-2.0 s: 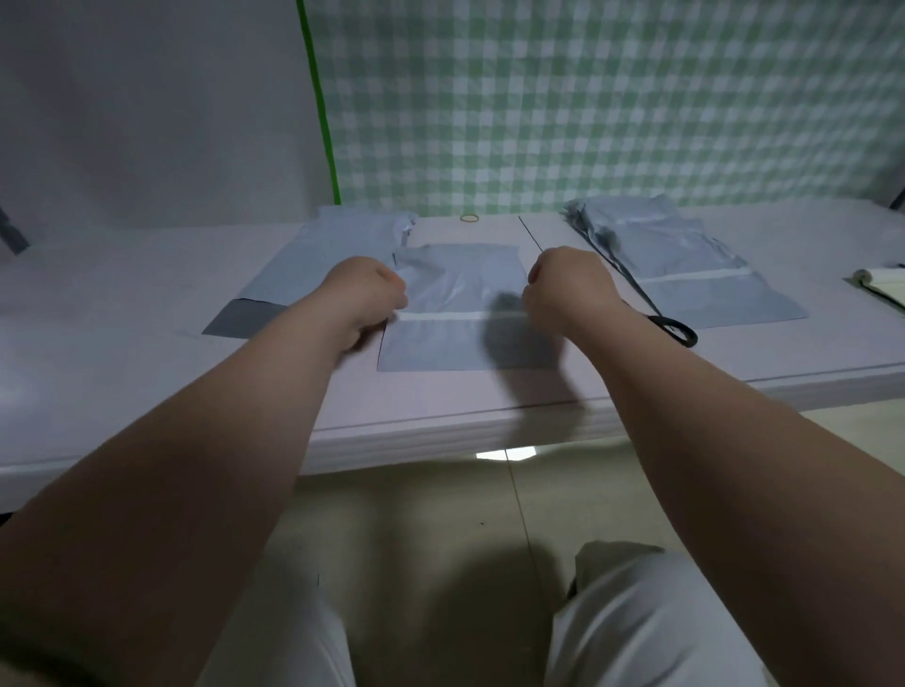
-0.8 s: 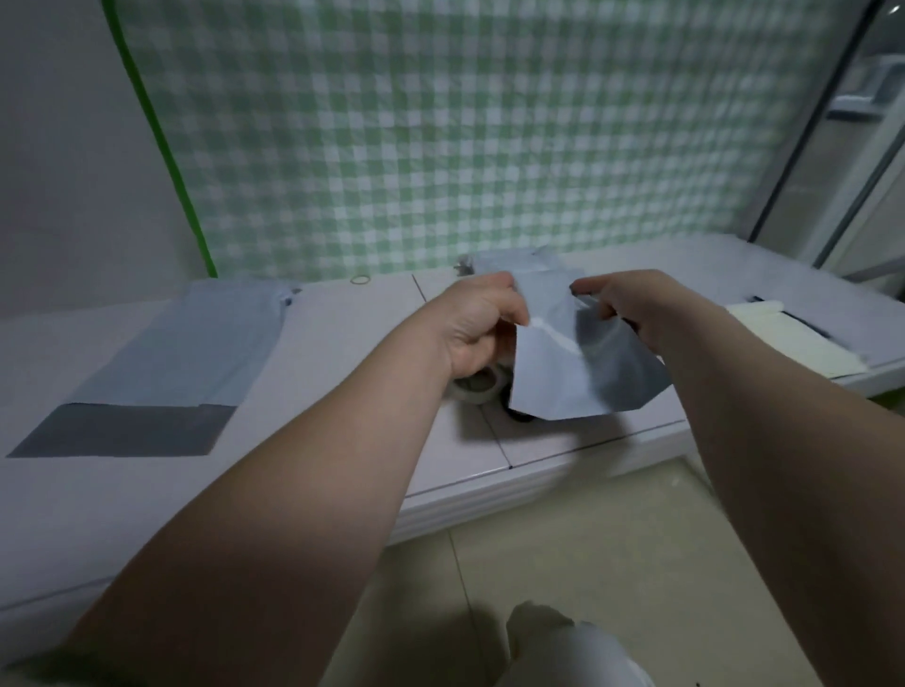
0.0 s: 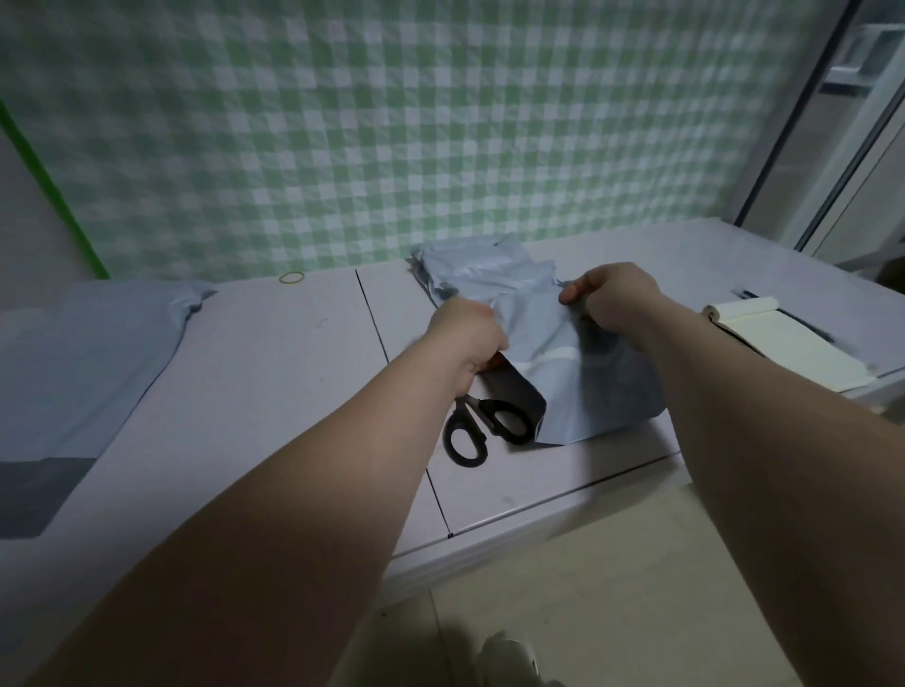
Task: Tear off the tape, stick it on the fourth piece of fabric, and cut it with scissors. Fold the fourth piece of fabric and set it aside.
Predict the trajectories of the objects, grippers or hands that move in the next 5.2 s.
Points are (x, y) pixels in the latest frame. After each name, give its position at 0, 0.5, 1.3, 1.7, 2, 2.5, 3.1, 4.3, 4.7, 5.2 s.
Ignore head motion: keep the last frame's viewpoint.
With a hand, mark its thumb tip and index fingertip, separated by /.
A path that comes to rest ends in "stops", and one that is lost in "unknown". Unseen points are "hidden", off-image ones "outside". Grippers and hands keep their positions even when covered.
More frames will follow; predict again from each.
gray plastic mailer with white tape strip: (559, 354) (559, 370) (584, 352) (571, 340) (576, 340) (565, 345) stops
gray plastic mailer with dark-lined flap: (71, 385) (71, 385) (71, 385) (71, 385) (71, 385) (102, 374) (116, 375) (185, 497) (192, 489) (200, 490)
left hand: (499, 352)/(503, 329) (492, 385)/(500, 361) (496, 365)/(492, 314) (487, 351)/(483, 306) (465, 350)/(446, 347) (38, 392)/(47, 368) outside outside outside/(51, 579) outside
right hand: (602, 302)/(566, 305) (597, 319)/(581, 310) (505, 323)/(533, 293) (497, 313)/(524, 279) (491, 307)/(520, 284) (214, 368)/(218, 371) (127, 399)/(157, 388) (284, 518)/(246, 508) (290, 559)/(225, 526) (163, 480)/(182, 454)

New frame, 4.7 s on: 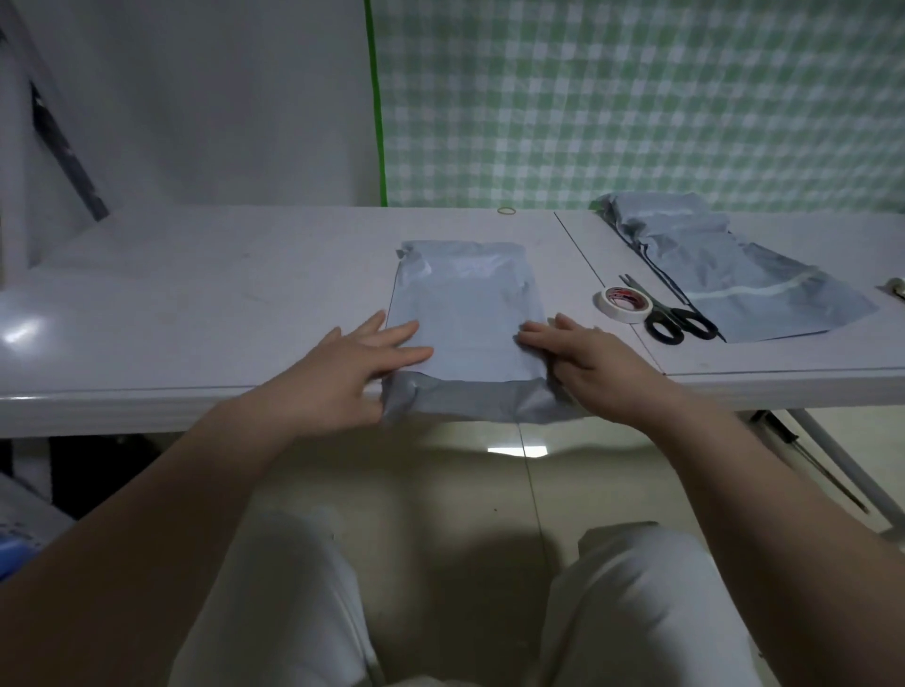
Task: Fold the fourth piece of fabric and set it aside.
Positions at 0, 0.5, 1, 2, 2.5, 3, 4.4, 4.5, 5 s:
gray plastic mailer with dark-lined flap: (468, 326) (465, 330) (465, 353) (493, 329) (497, 317) (498, 296) (491, 289) stops
left hand: (405, 394)/(435, 334) (407, 281)/(431, 283) (422, 252)/(427, 239) (473, 296)/(482, 286) (448, 417)/(474, 331) (438, 334)/(439, 362) (422, 311)/(425, 322) (413, 313)/(414, 335) (414, 308)/(420, 321)
right hand: (562, 359)/(515, 336) (497, 295)/(491, 290) (516, 258)/(504, 264) (501, 301)/(497, 287) (513, 397)/(522, 330) (572, 367)/(555, 338) (567, 303)/(569, 309) stops

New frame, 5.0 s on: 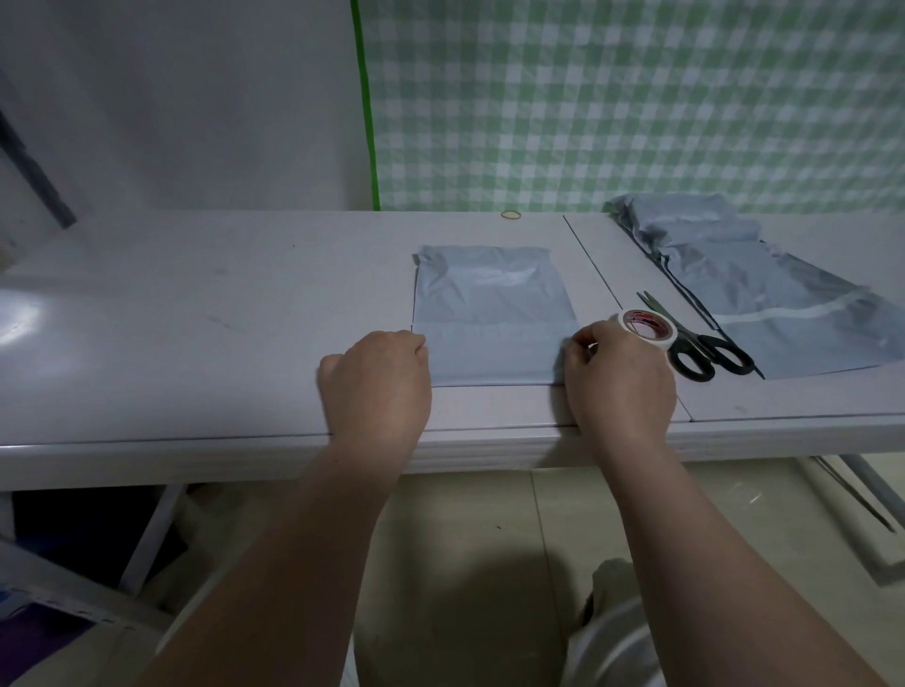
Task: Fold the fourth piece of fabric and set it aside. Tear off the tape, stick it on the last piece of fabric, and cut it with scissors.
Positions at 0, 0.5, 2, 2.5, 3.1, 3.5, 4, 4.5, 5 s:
left hand: (404, 339)/(411, 351) (455, 359)/(423, 342) (526, 416)/(527, 365) (483, 429)/(451, 375) (506, 414)/(503, 369) (479, 410)/(463, 377) (426, 406)/(410, 386) (496, 369)/(515, 314) (462, 358)/(449, 314)
right hand: (582, 333)/(579, 335) (472, 380)/(470, 382) (550, 404)/(550, 405) (564, 403)/(572, 411) (521, 402)/(498, 387) (556, 401)/(542, 398) (616, 400)/(596, 417) (476, 333)/(473, 335) (528, 354)/(534, 318)

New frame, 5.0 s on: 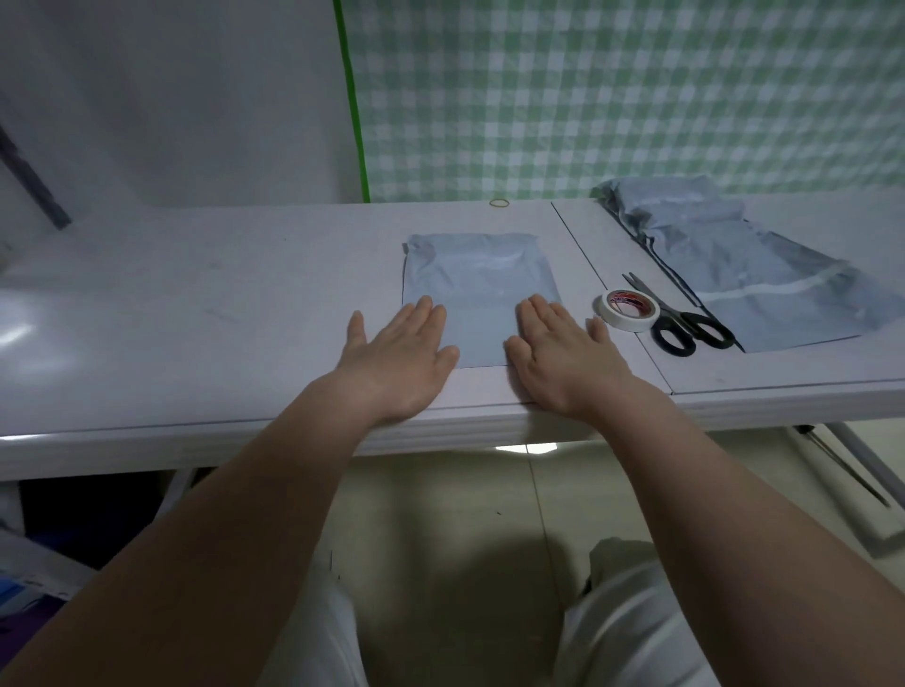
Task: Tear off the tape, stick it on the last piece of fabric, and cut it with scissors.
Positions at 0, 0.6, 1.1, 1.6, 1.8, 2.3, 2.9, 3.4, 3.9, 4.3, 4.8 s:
white tape roll with red core: (629, 309) (629, 309) (610, 292) (589, 275) (524, 290) (502, 308) (506, 306) (520, 323) (524, 335) (503, 304) (500, 295)
left hand: (450, 340)/(438, 299) (408, 344)/(407, 303) (395, 328)/(398, 294) (490, 296)/(510, 254) (513, 297)/(541, 241) (507, 320)/(523, 280) (495, 305)/(508, 281) (479, 292)/(492, 287) (488, 301)/(482, 309) (453, 286)/(461, 302) (455, 275)/(464, 302)
right hand: (515, 335)/(521, 300) (559, 340)/(554, 331) (622, 311)/(596, 277) (584, 279)/(592, 289) (525, 283)/(526, 300) (512, 328)/(494, 308) (511, 327)/(493, 306) (506, 311)/(488, 296) (505, 323)/(489, 312) (481, 362)/(491, 315) (481, 287)/(509, 332)

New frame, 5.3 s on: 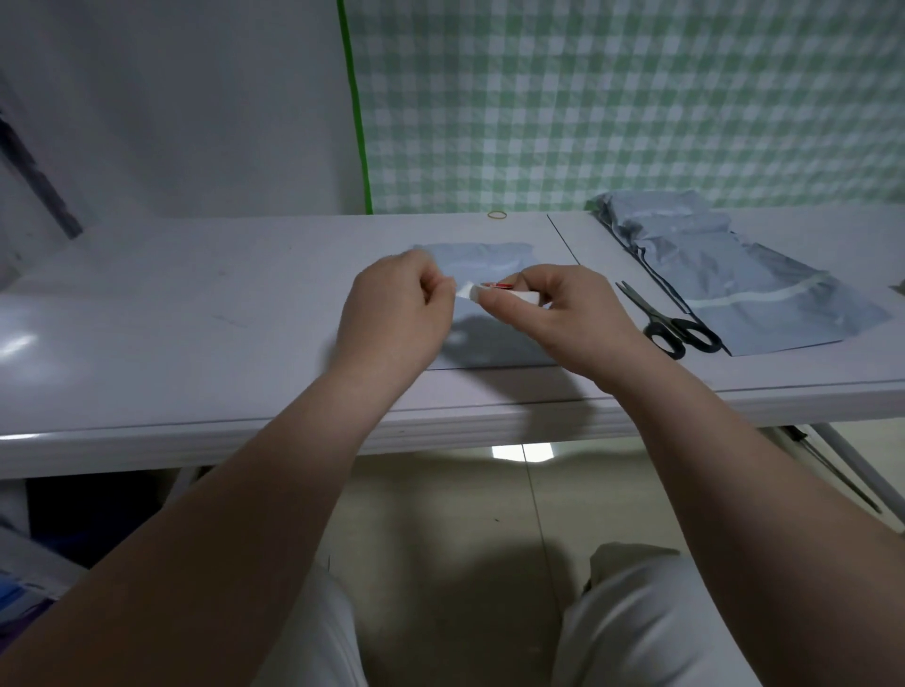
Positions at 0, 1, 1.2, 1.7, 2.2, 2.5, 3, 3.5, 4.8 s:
white tape roll with red core: (509, 296) (512, 269) (499, 267) (465, 267) (452, 282) (450, 284) hidden hidden hidden
left hand: (437, 272)/(433, 294) (432, 247)/(437, 266) (425, 253)/(427, 272) (413, 286)/(404, 294) (405, 299)/(403, 308) (405, 294)/(396, 315) (403, 294)/(385, 316) (399, 295)/(400, 312) (420, 331)/(405, 316)
right hand: (475, 287)/(501, 316) (486, 267)/(510, 286) (465, 262)/(486, 271) (445, 268)/(456, 272) (434, 281)/(450, 289) (440, 285)/(451, 293) (416, 280)/(441, 288) (427, 268)/(440, 289) (423, 274)/(431, 279)

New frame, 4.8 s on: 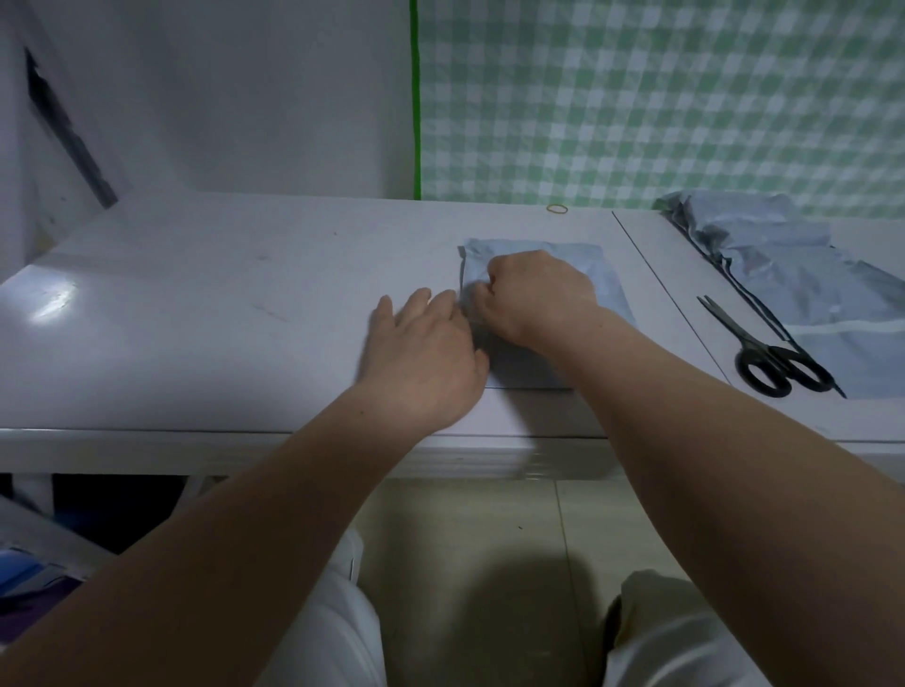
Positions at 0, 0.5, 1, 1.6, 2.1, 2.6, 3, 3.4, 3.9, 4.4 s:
white tape roll with red core: hidden (523, 298) (541, 302) (539, 299) (540, 303) (546, 304) (556, 303) (571, 305) stops
left hand: (482, 340)/(461, 320) (504, 347)/(486, 302) (502, 349)/(486, 304) (505, 346)/(489, 315) (543, 345)/(523, 311) (551, 346)/(519, 297) (548, 349)/(517, 297) (549, 349)/(513, 299) (561, 345)/(524, 292) (576, 352)/(541, 300)
right hand: (487, 275)/(492, 280) (495, 265)/(523, 291) (514, 282)/(559, 288) (517, 292)/(532, 306) (512, 289)/(530, 302) (518, 265)/(560, 299) (523, 281)/(564, 302) (544, 285)/(564, 291) (540, 288)/(559, 299) (555, 256)/(589, 301)

